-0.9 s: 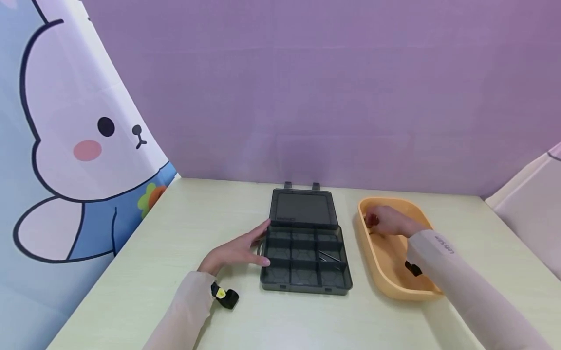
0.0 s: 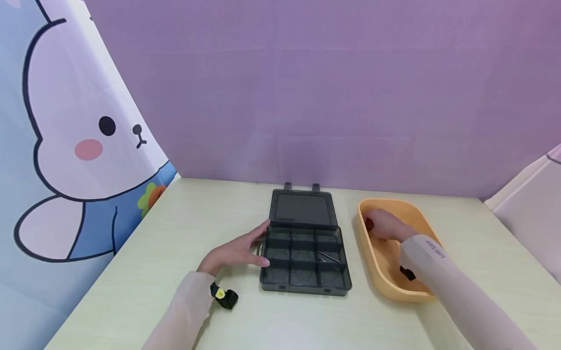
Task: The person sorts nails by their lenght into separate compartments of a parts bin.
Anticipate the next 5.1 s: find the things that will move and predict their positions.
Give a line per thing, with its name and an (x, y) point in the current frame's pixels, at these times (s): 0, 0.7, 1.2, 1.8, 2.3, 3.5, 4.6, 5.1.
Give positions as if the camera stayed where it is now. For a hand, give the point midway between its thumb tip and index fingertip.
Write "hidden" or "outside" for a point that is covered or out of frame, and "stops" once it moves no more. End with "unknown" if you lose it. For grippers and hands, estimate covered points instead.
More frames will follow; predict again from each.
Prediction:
thin metal nail: hidden hidden (372, 230) (381, 228) (385, 229) (373, 226) (361, 227) (355, 231)
right hand: (365, 231) (368, 232) (370, 234) (379, 231) (390, 231) (378, 231) (366, 231) (357, 235)

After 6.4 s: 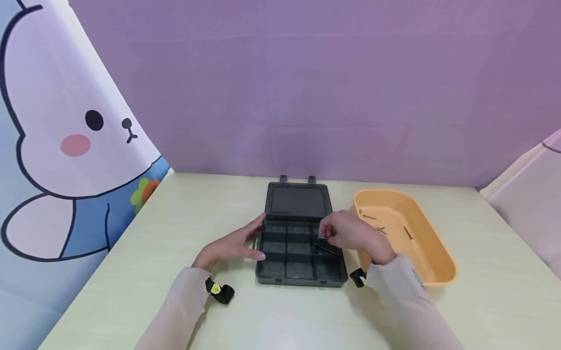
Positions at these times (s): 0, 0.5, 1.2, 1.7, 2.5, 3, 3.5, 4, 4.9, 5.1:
right hand: (325, 239) (322, 241) (324, 239) (324, 242) (357, 225) (364, 221) (369, 223) (369, 229) (376, 232) (376, 232)

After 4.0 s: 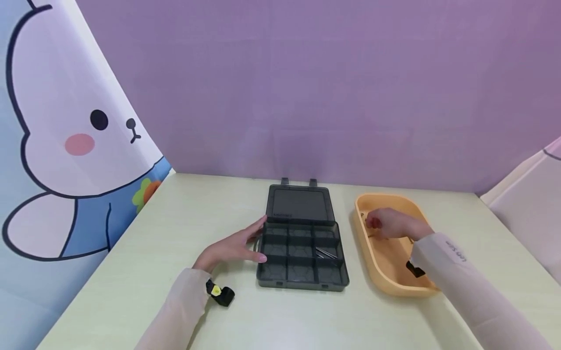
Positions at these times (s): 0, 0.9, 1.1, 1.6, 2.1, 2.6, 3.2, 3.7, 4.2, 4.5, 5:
thin metal nail: (373, 235) (373, 235) (378, 237) (377, 236) (382, 229) (385, 226) (388, 228) (384, 223) (373, 221) (364, 222) (348, 227)
right hand: (370, 232) (376, 235) (377, 236) (378, 236) (381, 229) (386, 226) (392, 227) (388, 225) (375, 222) (368, 222) (354, 228)

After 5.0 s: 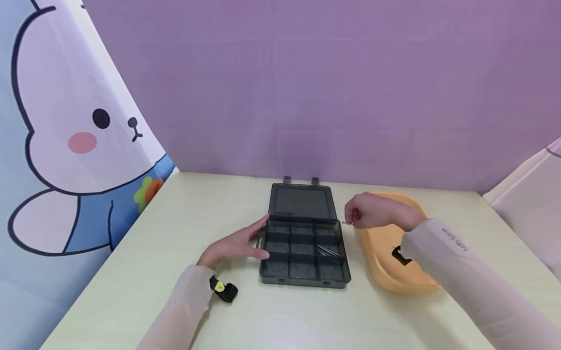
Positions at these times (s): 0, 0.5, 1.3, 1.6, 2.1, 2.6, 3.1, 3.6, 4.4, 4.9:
thin metal nail: (347, 223) (335, 231) (325, 241) (324, 241) (326, 250) hidden hidden hidden hidden hidden
right hand: (353, 225) (340, 232) (329, 241) (329, 242) (328, 241) (332, 238) (347, 232) (365, 231) (389, 237) (398, 243)

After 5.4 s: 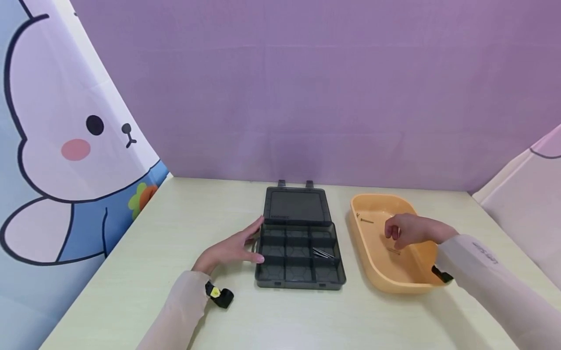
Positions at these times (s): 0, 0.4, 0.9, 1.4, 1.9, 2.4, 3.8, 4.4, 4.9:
thin metal nail: (394, 251) (392, 249) (389, 247) (388, 248) (384, 243) (383, 240) (368, 220) (349, 218) (330, 221)
right hand: (391, 245) (388, 249) (394, 248) (393, 248) (389, 244) (388, 242) (373, 221) (354, 219) (333, 223)

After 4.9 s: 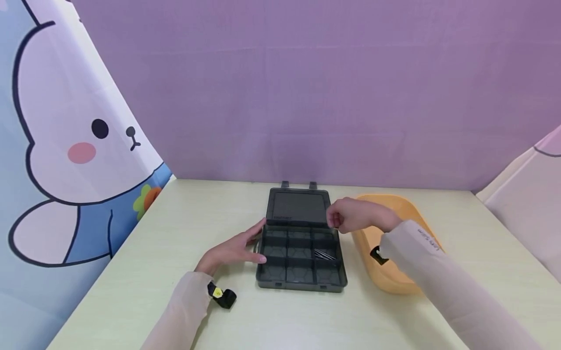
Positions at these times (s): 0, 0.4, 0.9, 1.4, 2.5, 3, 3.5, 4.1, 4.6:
thin metal nail: (333, 227) (323, 232) (324, 234) (325, 253) hidden hidden hidden hidden hidden
right hand: (337, 229) (326, 235) (327, 234) (328, 233) (360, 219) (368, 218) (368, 219) (364, 219) (362, 227)

